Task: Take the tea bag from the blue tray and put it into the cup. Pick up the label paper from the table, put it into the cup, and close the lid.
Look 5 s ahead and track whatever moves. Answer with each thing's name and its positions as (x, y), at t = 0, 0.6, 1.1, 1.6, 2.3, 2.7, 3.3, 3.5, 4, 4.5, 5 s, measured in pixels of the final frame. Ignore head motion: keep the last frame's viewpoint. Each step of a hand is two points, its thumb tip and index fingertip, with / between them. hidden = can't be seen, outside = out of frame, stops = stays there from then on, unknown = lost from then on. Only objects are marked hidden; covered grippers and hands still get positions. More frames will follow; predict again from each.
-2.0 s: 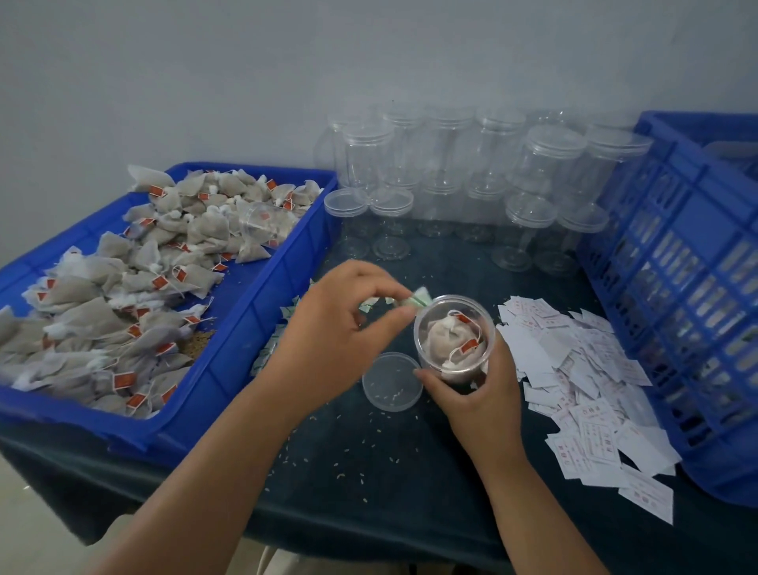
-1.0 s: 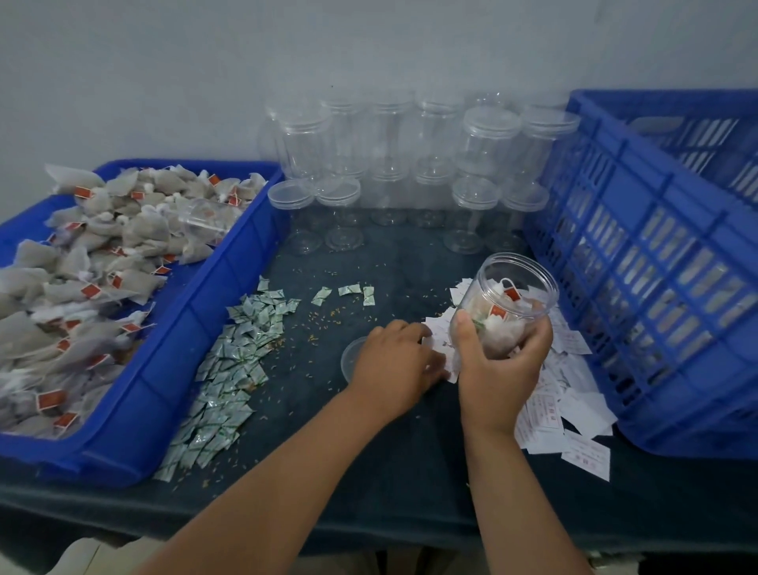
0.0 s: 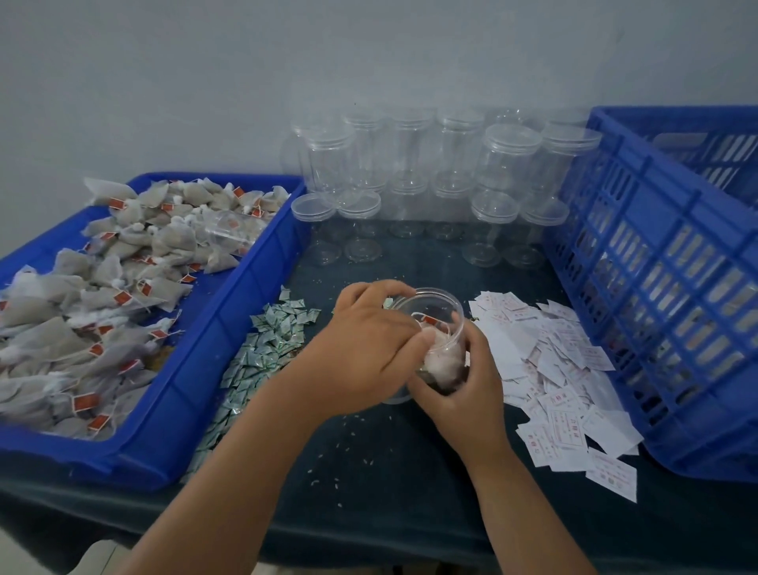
clear plastic jar with tea bags: (432, 341) (433, 336) (413, 354) (413, 361) (405, 362) (420, 379) (415, 404) (413, 413) (408, 416) (413, 400) (414, 386)
clear round plastic lid: (397, 392) (392, 372) (353, 311) (400, 328) (395, 330) (415, 353) (412, 363) (411, 366) (408, 377) (411, 361) (408, 346)
left hand: (426, 328)/(410, 365) (410, 388)/(386, 354) (353, 284)/(354, 256) (417, 292)/(428, 291) (420, 262)/(399, 305) (437, 374)/(441, 338) (455, 339)/(429, 346) (438, 363)/(441, 370) (464, 386)/(452, 387) (458, 373)/(444, 351) (437, 356)/(434, 318)
right hand: (404, 369)/(444, 321) (404, 369)/(454, 311) (391, 382)/(429, 317) (389, 387)/(420, 322) (382, 389)/(409, 330) (385, 401)/(405, 337) (375, 406)/(397, 354) (390, 422)/(391, 383) (386, 413)/(388, 361) (385, 415)/(390, 359) (385, 404)/(398, 348)

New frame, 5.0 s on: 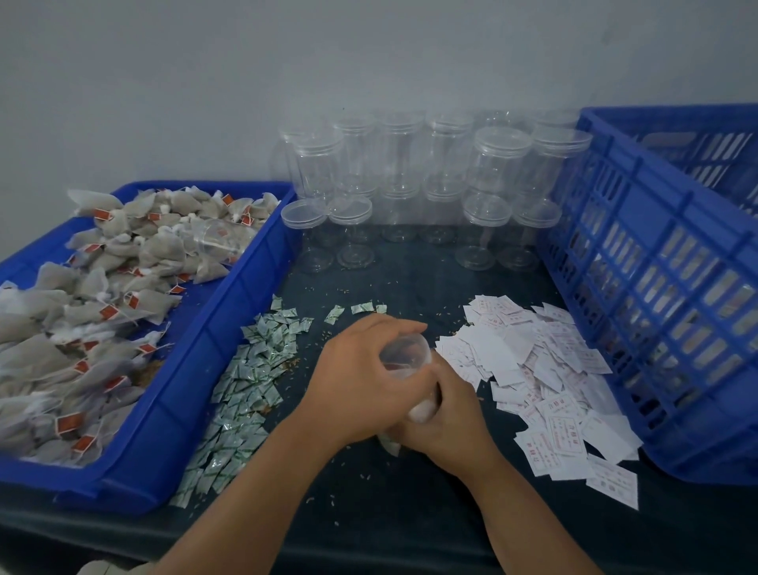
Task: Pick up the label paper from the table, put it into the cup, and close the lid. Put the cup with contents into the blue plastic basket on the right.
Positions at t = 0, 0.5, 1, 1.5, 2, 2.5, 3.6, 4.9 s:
clear plastic jar with tea bags: (409, 397) (399, 380) (591, 306) outside (745, 177) (726, 219) hidden hidden
clear round plastic lid: (402, 357) (398, 345) (621, 271) outside outside (735, 200) hidden hidden
clear plastic jar: (317, 172) (317, 172) (317, 172) (317, 172) (317, 172) (317, 172) (317, 172) (386, 334)
clear round plastic lid: (315, 141) (315, 141) (315, 141) (315, 141) (315, 141) (315, 141) (315, 141) (386, 293)
left hand: (432, 367)/(428, 327) (409, 364)/(396, 330) (512, 238)/(554, 227) (731, 316)/(730, 259) (660, 280)/(690, 266) (664, 284)/(693, 270) (347, 357)/(331, 393) (310, 334)/(335, 371)
right hand: (379, 416)/(392, 358) (413, 374)/(422, 329) (585, 337)/(619, 206) outside (732, 190)/outside (705, 190)/(738, 188) (388, 363)/(399, 362) (360, 362)/(397, 310)

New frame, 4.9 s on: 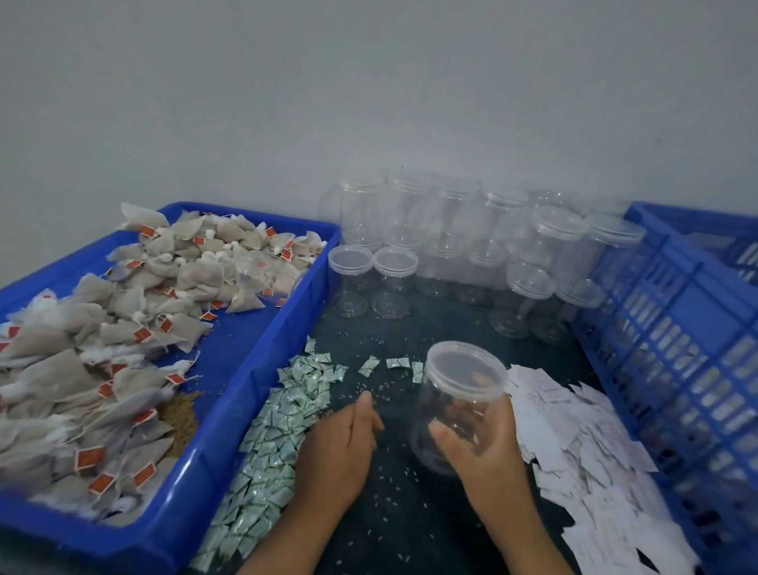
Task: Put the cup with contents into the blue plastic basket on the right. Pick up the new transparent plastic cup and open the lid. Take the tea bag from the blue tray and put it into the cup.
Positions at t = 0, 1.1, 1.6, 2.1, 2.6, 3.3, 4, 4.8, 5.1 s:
clear plastic jar: (456, 411) (451, 469) (442, 462) (453, 446) (475, 447) (465, 456) (459, 450) (464, 452) (466, 451)
clear round plastic lid: (465, 370) (438, 470) (431, 438) (365, 416) (406, 459) (394, 457) stops
bunch of white tea bags with red tags: hidden hidden hidden hidden hidden hidden (189, 345) (201, 316) (202, 303)
left hand: (364, 393)/(378, 434) (485, 521)/(459, 389) (471, 446)/(438, 403) (368, 373)/(372, 375) (394, 420)/(391, 406) (174, 367)/(127, 335) (214, 355)/(175, 309) (213, 290)/(198, 324) (221, 290)/(201, 324)
right hand: (425, 437)/(462, 383) (409, 507)/(447, 428) (409, 482)/(456, 416) (424, 472)/(481, 411) (430, 486)/(486, 416) (420, 507)/(471, 425) (420, 494)/(472, 420) (425, 485)/(475, 418) (424, 479)/(474, 419)

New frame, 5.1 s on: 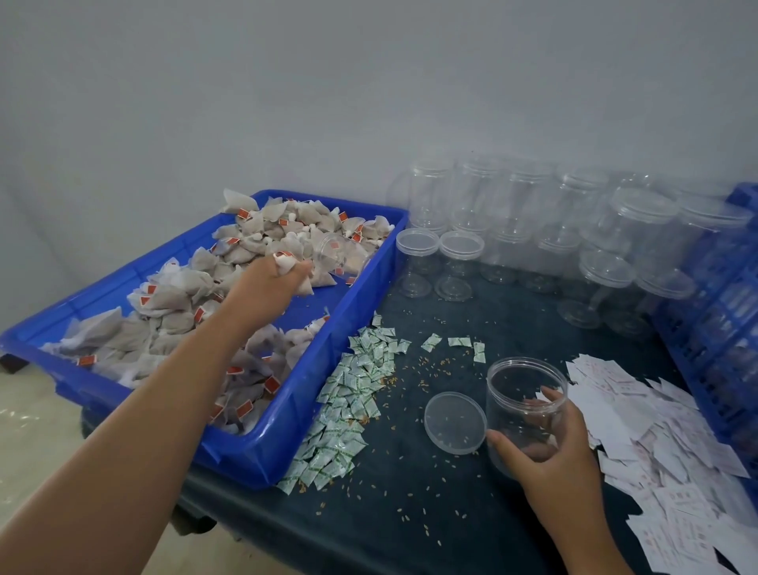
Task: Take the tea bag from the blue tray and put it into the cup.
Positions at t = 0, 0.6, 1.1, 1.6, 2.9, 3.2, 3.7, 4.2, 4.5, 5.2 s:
clear plastic jar: (525, 417) (507, 419) (516, 416) (528, 415) (510, 418) (510, 419) (509, 418) (510, 418) (512, 417) (526, 417)
bunch of white tea bags with red tags: (291, 270) (477, 228) (516, 251) (540, 301) (507, 432) (506, 431) (506, 432) (507, 436) (508, 437) hidden
bunch of white tea bags with red tags: hidden hidden hidden hidden (306, 332) (305, 318) (388, 277) (509, 384) (514, 364) (531, 438)
left hand: (306, 260)/(290, 288) (483, 224)/(514, 223) (525, 244)/(558, 235) (545, 292)/(560, 290) (298, 341)/(305, 327) (303, 302)/(296, 321) (386, 248)/(393, 240) (517, 386)/(518, 362) (519, 333)/(530, 333) (546, 377)/(550, 417)
right hand: (481, 441)/(535, 391) (473, 465)/(515, 394) (476, 452)/(520, 391) (490, 436)/(533, 387) (480, 460)/(515, 391) (479, 457)/(514, 393) (474, 454)/(512, 392) (477, 446)/(511, 392) (479, 442)/(515, 391) (485, 448)/(519, 394)

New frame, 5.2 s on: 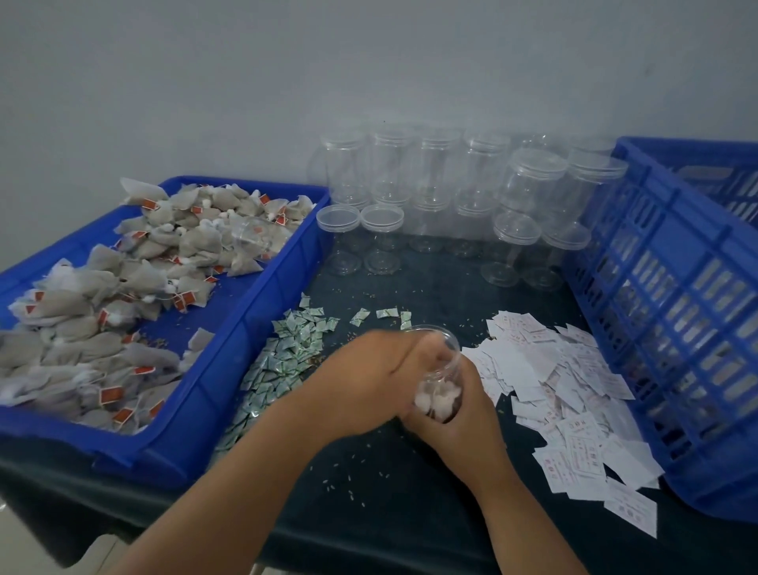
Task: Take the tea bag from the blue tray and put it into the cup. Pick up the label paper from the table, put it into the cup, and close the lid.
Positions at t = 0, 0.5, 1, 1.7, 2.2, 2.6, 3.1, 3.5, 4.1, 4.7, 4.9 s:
clear plastic jar: (434, 375) (423, 375) (425, 376) (423, 378) (445, 381) (477, 370) (466, 371) (476, 369) (458, 370) (449, 375) (450, 373)
bunch of white tea bags with red tags: (438, 394) (427, 390) (429, 389) (427, 393) (445, 397) (474, 384) (464, 387) (474, 385) (459, 389) (451, 398) (452, 395)
white label paper: hidden hidden hidden hidden hidden hidden hidden (474, 348) (407, 329) (447, 363) (449, 361)
left hand: (435, 334)/(446, 370) (297, 367)/(298, 369) (295, 359)/(280, 361) (408, 331)/(406, 326) (423, 330)/(428, 333) (462, 353)/(470, 368) unknown
right hand: (397, 409)/(427, 354) (394, 413)/(428, 354) (395, 410)/(428, 354) (391, 414)/(424, 351) (413, 411)/(458, 351) (437, 392)/(494, 347) (431, 395)/(476, 352) (437, 390)/(489, 345) (420, 396)/(467, 349) (413, 399)/(457, 346) (414, 400)/(462, 345)

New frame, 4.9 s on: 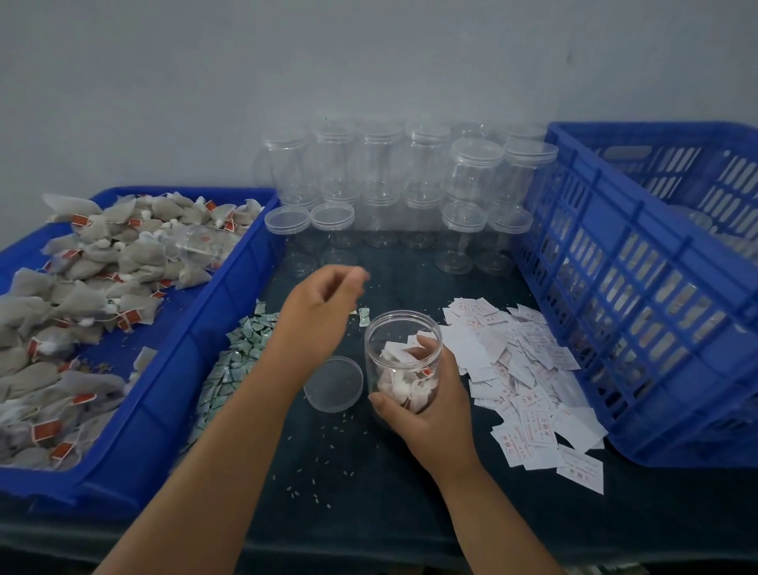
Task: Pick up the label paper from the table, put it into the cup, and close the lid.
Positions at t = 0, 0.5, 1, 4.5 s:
clear plastic jar: (403, 364) (397, 365) (383, 375) (384, 397)
clear round plastic lid: (333, 384) (339, 382) (365, 348) (379, 358)
bunch of white tea bags with red tags: (406, 385) (401, 387) (389, 390) (392, 411)
left hand: (362, 272)/(368, 278) (359, 394)/(330, 342) (404, 376)/(392, 313) (410, 399)/(409, 319)
right hand: (370, 395)/(412, 335) (367, 400)/(408, 336) (351, 411)/(379, 350) (357, 427)/(366, 359)

